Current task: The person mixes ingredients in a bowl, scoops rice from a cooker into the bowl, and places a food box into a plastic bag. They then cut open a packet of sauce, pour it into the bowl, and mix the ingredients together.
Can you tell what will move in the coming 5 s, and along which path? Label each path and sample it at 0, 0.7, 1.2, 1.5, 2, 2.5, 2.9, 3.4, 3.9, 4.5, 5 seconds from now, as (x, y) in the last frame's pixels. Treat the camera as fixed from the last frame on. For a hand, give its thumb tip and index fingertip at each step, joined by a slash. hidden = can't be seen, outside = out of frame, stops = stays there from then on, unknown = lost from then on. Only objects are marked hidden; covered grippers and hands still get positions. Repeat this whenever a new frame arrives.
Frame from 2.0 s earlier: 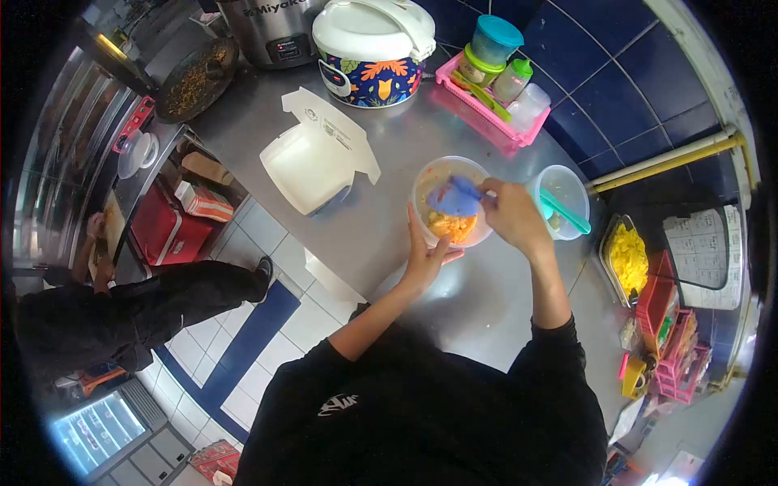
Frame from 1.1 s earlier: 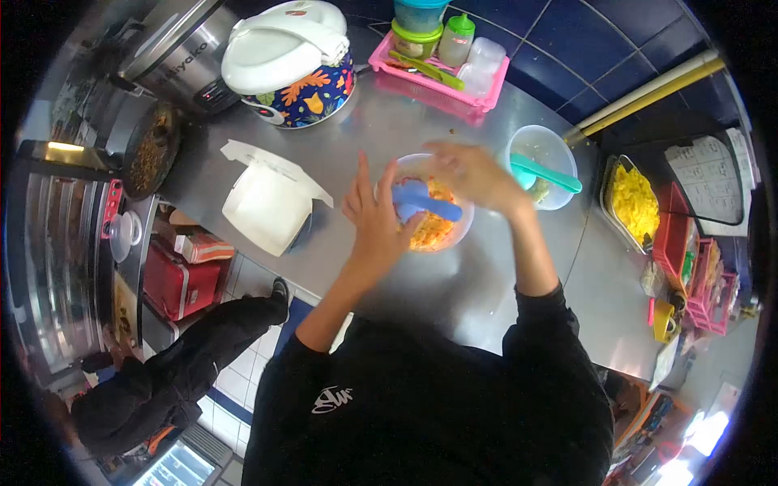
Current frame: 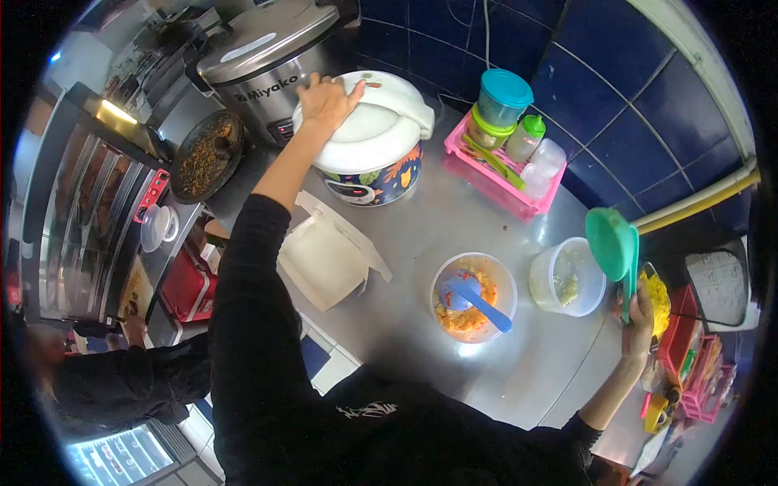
teal plastic ladle: (616, 252) (585, 266) (368, 115) (359, 105) (348, 93) (338, 95) (330, 123) (331, 138) (326, 144) (335, 130) (325, 135)
floral rice cooker with white lid: (367, 139) (357, 142) (360, 145) (360, 142) (361, 137) (350, 137) (350, 142) (349, 150) (354, 149) stops
left hand: (364, 85)/(338, 88) (320, 139)/(327, 117) outside unknown
right hand: (635, 293)/(626, 283) (585, 329)/(580, 289) (409, 133)/(411, 117) unknown

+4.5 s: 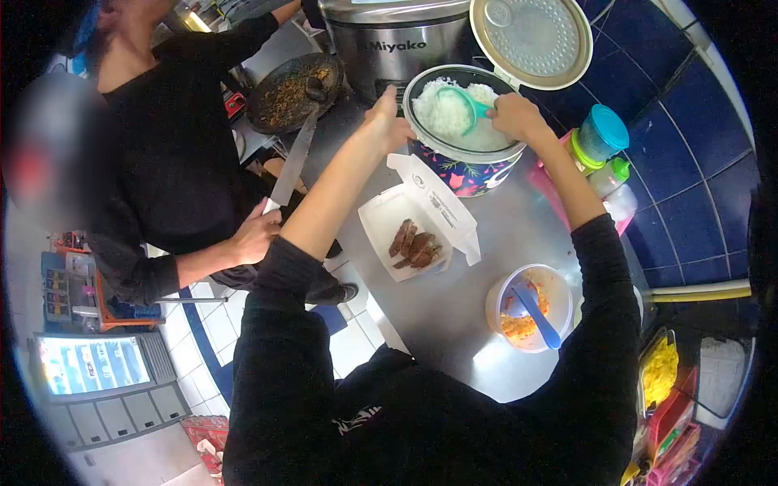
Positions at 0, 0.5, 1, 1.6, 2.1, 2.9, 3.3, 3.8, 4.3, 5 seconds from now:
blue plastic scoop: (531, 309) (531, 309) (531, 309) (544, 302) (512, 277) (517, 313) (508, 288) (506, 296) (489, 309) (493, 282)
teal plastic ladle: (461, 108) (446, 109) (490, 103) (619, 213) (564, 313) (597, 259) (557, 252) (568, 290) (558, 168) (452, 86)
left hand: (391, 86)/(387, 113) (389, 84)/(394, 104) (473, 194)/(463, 167) (546, 310)/(555, 297) (510, 280)/(515, 258) (520, 310)/(523, 303) (505, 285)/(510, 271) (501, 293)/(508, 280) (488, 321)/(496, 290) (451, 158)/(402, 98)
right hand: (491, 116)/(501, 114) (477, 120)/(478, 118) (513, 119)/(528, 137) (623, 242)/(615, 254) (586, 335)/(598, 327) (582, 285)/(589, 281) (557, 278)/(564, 275) (549, 327)/(555, 314) (572, 215)/(571, 201) (481, 95)/(482, 96)

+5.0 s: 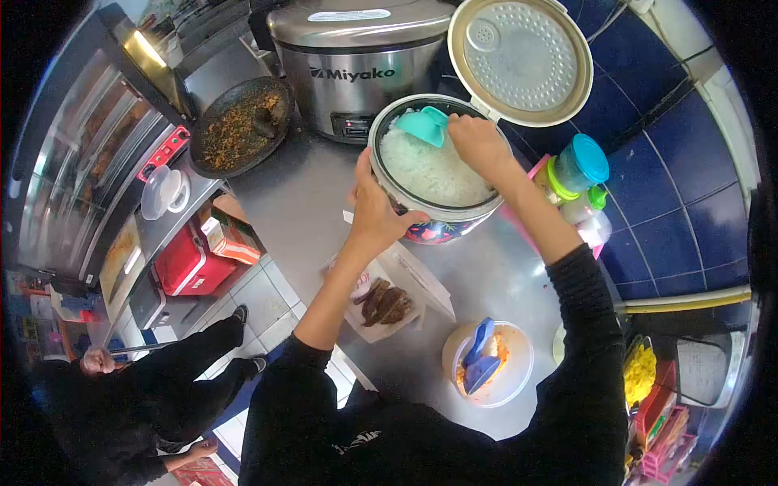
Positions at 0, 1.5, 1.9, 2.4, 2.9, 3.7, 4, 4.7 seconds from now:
blue plastic scoop: (481, 357) (489, 374) (496, 399) (498, 407) (495, 375) (488, 368) stops
teal plastic ladle: (425, 125) (571, 306) (524, 372) (512, 375) (595, 275) (472, 152) (457, 180) (487, 136)
left hand: (427, 218)/(369, 147) (485, 343)/(501, 330) (486, 399)/(497, 389) (491, 412)/(505, 410) (493, 358)/(510, 344) (451, 231)/(408, 211) (449, 233)/(407, 214) (459, 303)/(447, 249)
right hand: (460, 136)/(460, 137) (575, 347)/(576, 327) (534, 402)/(551, 389) (524, 402)/(540, 391) (609, 325)/(629, 302) (512, 160)/(509, 156) (497, 183)/(488, 169) (518, 173)/(515, 186)

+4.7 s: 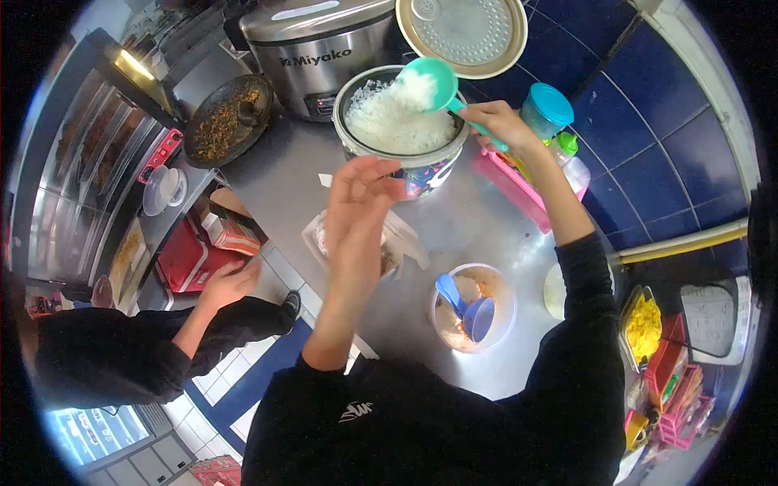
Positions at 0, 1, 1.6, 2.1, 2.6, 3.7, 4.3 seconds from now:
clear plastic mixing bowl: (472, 307) (472, 307) (472, 307) (472, 307) (472, 307) (531, 344) (584, 367)
teal plastic ladle: (435, 90) (583, 294) stops
paper takeaway box with orange lid: (377, 243) (377, 243) (377, 243) (377, 243) (377, 243) (406, 301) (515, 435)
right hand: (463, 115)/(463, 127) (575, 334)/(589, 325) (497, 209)/(505, 197) (476, 216)/(479, 209) (497, 302)/(503, 297) (557, 366)/(560, 362) (548, 440)/(546, 431)

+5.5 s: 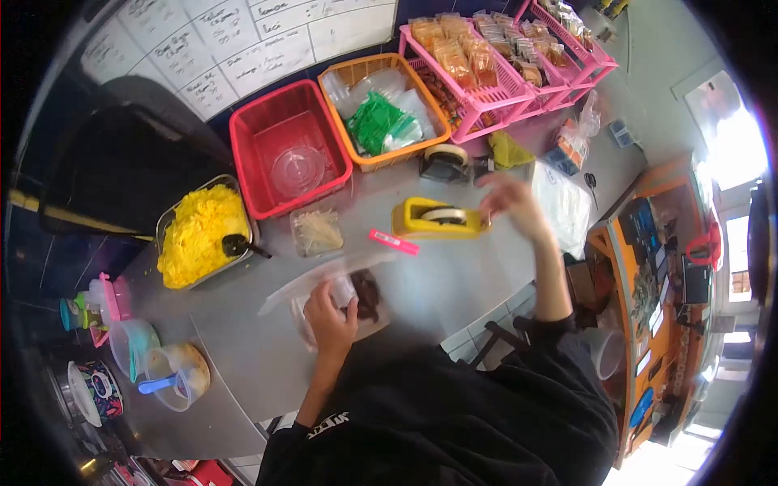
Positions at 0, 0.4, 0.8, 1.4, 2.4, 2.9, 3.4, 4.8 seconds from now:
paper receipt: (342, 290) (341, 301) (318, 316) (291, 361) (302, 332) (321, 326) (292, 339) (364, 361)
small brown sauce packet: hidden (532, 75) (536, 71) (329, 288) hidden hidden hidden (309, 292)
clear plastic bag of packets: hidden hidden hidden hidden hidden (410, 238) (391, 226) hidden
left hand: (351, 300)/(329, 285) (360, 293)/(346, 283) (336, 310)/(328, 311) (291, 386)/(284, 375) (395, 344)/(388, 331) (419, 337)/(432, 324) (392, 335)/(383, 320) (360, 358)/(353, 347)
right hand: (496, 197)/(482, 179) (531, 75)/(541, 73) (543, 69)/(548, 66) (334, 296)/(331, 284) (450, 336)/(457, 330) (387, 274)/(384, 260) (385, 236)/(388, 227) (433, 308)/(437, 304)

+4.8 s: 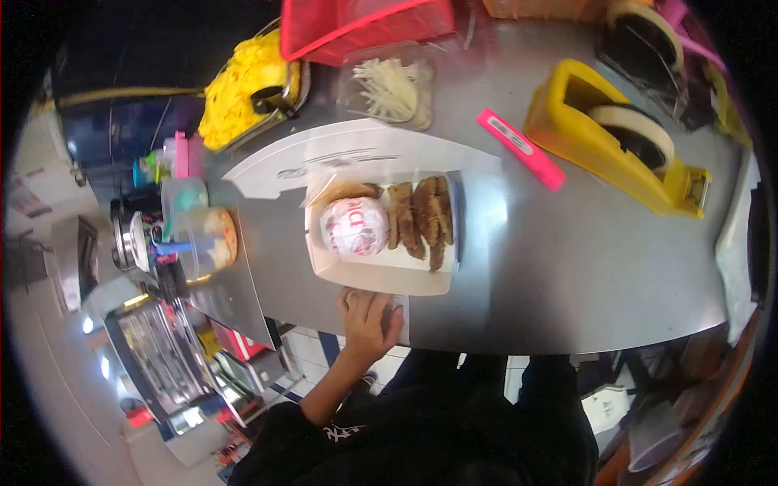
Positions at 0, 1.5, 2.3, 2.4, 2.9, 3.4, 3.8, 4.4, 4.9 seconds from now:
paper takeaway box with orange lid: (379, 219) (379, 219) (379, 219) (379, 219) (332, 239) (359, 224) (355, 241) (373, 233) (374, 241)
paper receipt: (400, 318) (309, 365) (310, 356) stops
clear sachet of dark seasoning: hidden (119, 152) (341, 196) (328, 203) (328, 203) (328, 203) hidden hidden hidden
clear sachet of dark seasoning: hidden (374, 41) outside stops
left hand: (395, 312)/(391, 293) (386, 311)/(370, 285) (381, 308)/(367, 283) (380, 302)/(369, 279) (244, 225)/(222, 203) (280, 188)/(271, 168) (286, 238)/(281, 211) (304, 235)/(313, 206) (355, 286)/(332, 208)
right hand: (548, 271)/(556, 269) (113, 49)/(107, 15) (376, 196)/(360, 183) (375, 206)/(352, 185) (425, 182)/(438, 131) (377, 163)/(416, 138) (431, 232)/(415, 184) (440, 248)/(423, 203) (428, 288)/(365, 215)

